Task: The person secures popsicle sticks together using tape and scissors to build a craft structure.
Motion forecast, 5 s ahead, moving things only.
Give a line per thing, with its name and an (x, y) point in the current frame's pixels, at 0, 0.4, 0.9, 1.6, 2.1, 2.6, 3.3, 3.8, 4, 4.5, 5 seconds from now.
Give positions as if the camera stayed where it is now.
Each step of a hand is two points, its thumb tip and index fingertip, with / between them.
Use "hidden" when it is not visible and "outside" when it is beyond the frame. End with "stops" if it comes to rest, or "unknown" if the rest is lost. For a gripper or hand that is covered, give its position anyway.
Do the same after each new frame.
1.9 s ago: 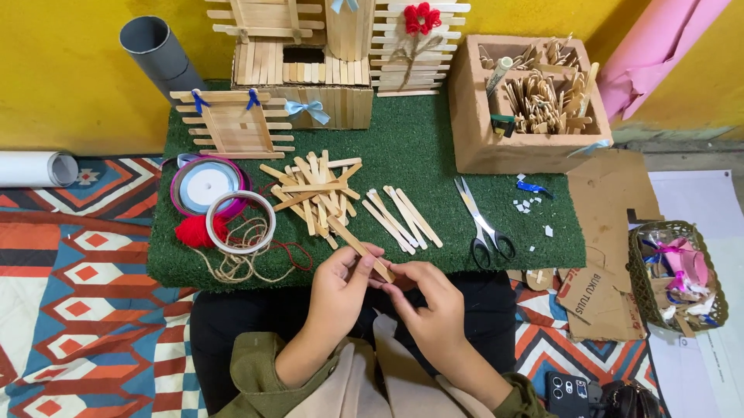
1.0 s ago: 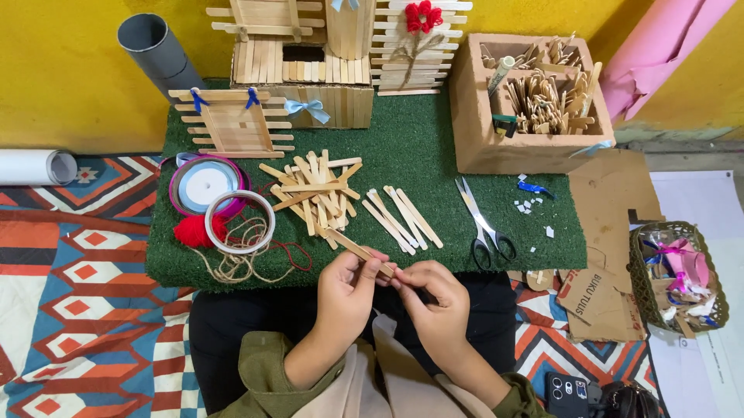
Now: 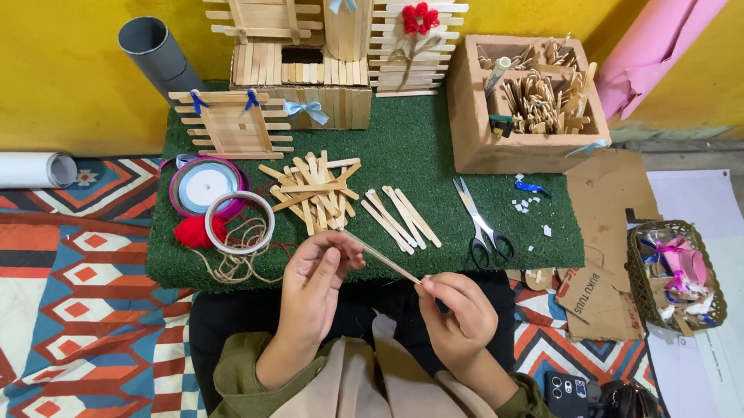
wooden popsicle stick: (381, 258) (376, 260) (371, 258) (373, 258) (369, 262) (379, 265) (369, 264) (421, 170) (425, 172) stops
wooden popsicle stick: (418, 217) (418, 217) (418, 217) (418, 217) (418, 217) (418, 217) (418, 217) (418, 217) (418, 217) (419, 212) (430, 207)
left hand: (336, 251)/(347, 241) (353, 257)/(348, 233) (350, 254)/(350, 251) (347, 253)/(349, 250) (350, 257)/(349, 247) (352, 262)/(353, 252) (348, 258)/(348, 262) (323, 255)/(320, 229) (317, 253)/(316, 231) (343, 258)/(346, 239) (362, 270)/(367, 255)
right hand: (419, 286)/(427, 283) (412, 289)/(421, 285) (409, 288)/(410, 283) (417, 282)/(417, 281) (413, 284)/(425, 296) (420, 283)/(422, 277) (407, 282)/(406, 277) (442, 193)/(448, 196) (442, 196)/(453, 185) (439, 238)/(441, 233) (443, 225)/(449, 216)

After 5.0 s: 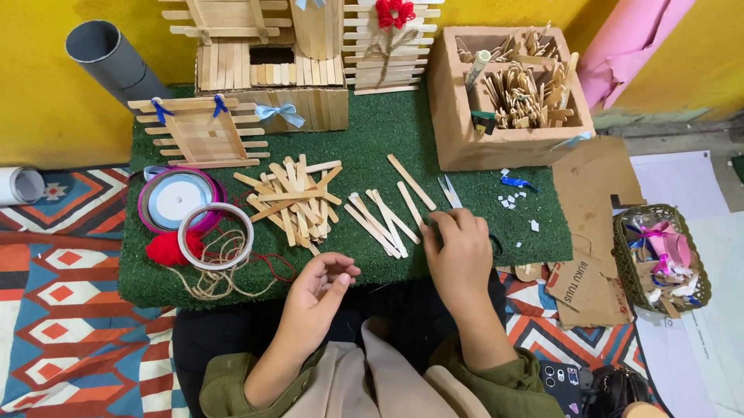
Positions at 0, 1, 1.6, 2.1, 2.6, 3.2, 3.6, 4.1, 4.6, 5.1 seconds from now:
popsicle stick with taped ends: (388, 224) (368, 272) (369, 282) (369, 284) (372, 291) (372, 289) (376, 294) (376, 295) (375, 306) (379, 290)
left hand: (346, 280)/(351, 263) (371, 277)/(376, 267) (362, 294)/(375, 273) (372, 294)/(381, 276) (380, 302)/(383, 285) (378, 301)/(380, 289) (380, 304)/(382, 294) (378, 305)/(380, 295) (375, 309)/(386, 300) (375, 314)/(383, 281)
right hand: (428, 228)/(433, 218) (390, 272)/(387, 258) (376, 288)/(374, 282) (376, 305)/(382, 299) (381, 316)/(380, 318) (376, 325)/(379, 323) (380, 324)/(391, 322) (381, 329)/(387, 327) (398, 285)/(392, 269) (393, 282)/(390, 273)

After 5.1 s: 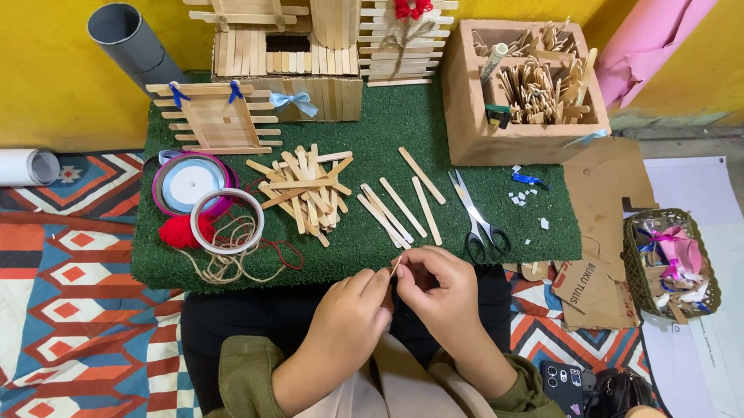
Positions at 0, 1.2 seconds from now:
right hand: (402, 275)/(400, 267) (413, 274)/(420, 249)

